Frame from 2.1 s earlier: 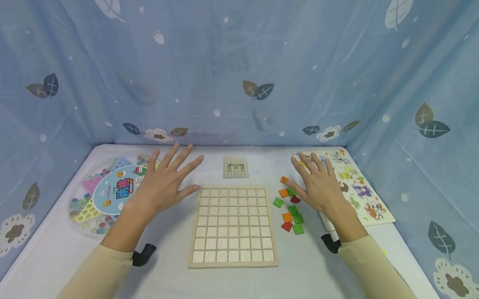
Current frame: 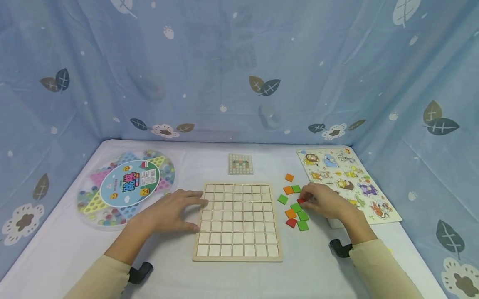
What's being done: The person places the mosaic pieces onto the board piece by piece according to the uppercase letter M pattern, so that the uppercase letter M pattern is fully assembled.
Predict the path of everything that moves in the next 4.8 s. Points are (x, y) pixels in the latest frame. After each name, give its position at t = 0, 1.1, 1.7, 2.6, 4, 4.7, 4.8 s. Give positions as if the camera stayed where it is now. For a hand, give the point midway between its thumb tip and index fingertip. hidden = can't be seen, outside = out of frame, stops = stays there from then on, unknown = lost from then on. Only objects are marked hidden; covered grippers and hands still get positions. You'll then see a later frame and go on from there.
red quarter-circle mosaic piece: (301, 200) (299, 196) (281, 191) (254, 189) (222, 198) (219, 201) (218, 201)
right hand: (303, 204) (298, 199) (282, 194) (254, 191) (221, 200) (217, 205) (217, 206)

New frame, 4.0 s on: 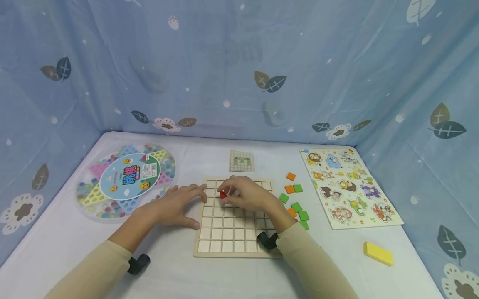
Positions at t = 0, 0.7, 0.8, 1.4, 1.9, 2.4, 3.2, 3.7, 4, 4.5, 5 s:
right hand: (221, 198) (218, 203) (218, 203) (218, 204) (218, 203) (219, 203) (239, 199) (259, 197) (268, 196) (281, 197) (285, 200)

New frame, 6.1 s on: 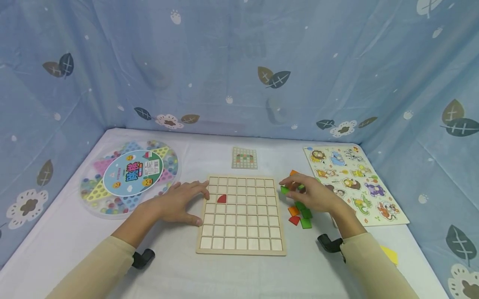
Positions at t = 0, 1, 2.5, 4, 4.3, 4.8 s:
green square mosaic piece: (284, 190) (270, 188) (236, 192) (231, 199) stops
right hand: (286, 191) (272, 190) (236, 193) (229, 199) (230, 200) (240, 195)

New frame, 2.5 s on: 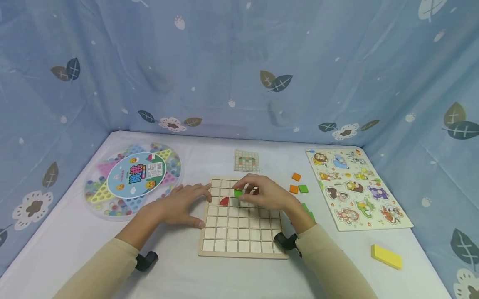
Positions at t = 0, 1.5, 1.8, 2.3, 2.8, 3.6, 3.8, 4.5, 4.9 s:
right hand: (238, 195) (231, 201) (232, 202) (243, 197) (260, 193) (283, 190) (289, 188) (294, 190) (294, 190)

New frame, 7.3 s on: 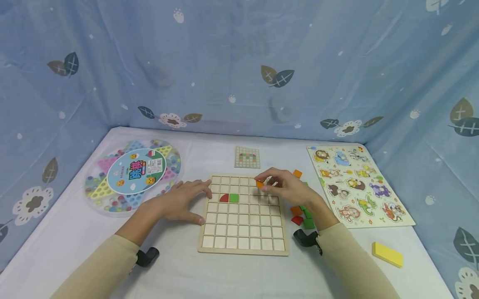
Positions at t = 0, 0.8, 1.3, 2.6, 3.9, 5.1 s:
orange square mosaic piece: (260, 185) (251, 189) (245, 192) (243, 199) stops
right hand: (261, 186) (251, 190) (245, 193) (242, 198) (280, 186) (305, 189)

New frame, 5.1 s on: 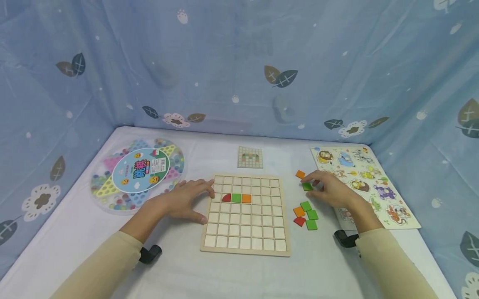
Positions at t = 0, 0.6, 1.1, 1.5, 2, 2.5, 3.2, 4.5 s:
green square mosaic piece: (307, 186) (307, 189) (301, 186) (292, 184) (284, 184) (272, 186) (258, 190) (256, 197)
right hand: (307, 190) (308, 189) (302, 186) (294, 185) (287, 186) (274, 187) (260, 192) (253, 198)

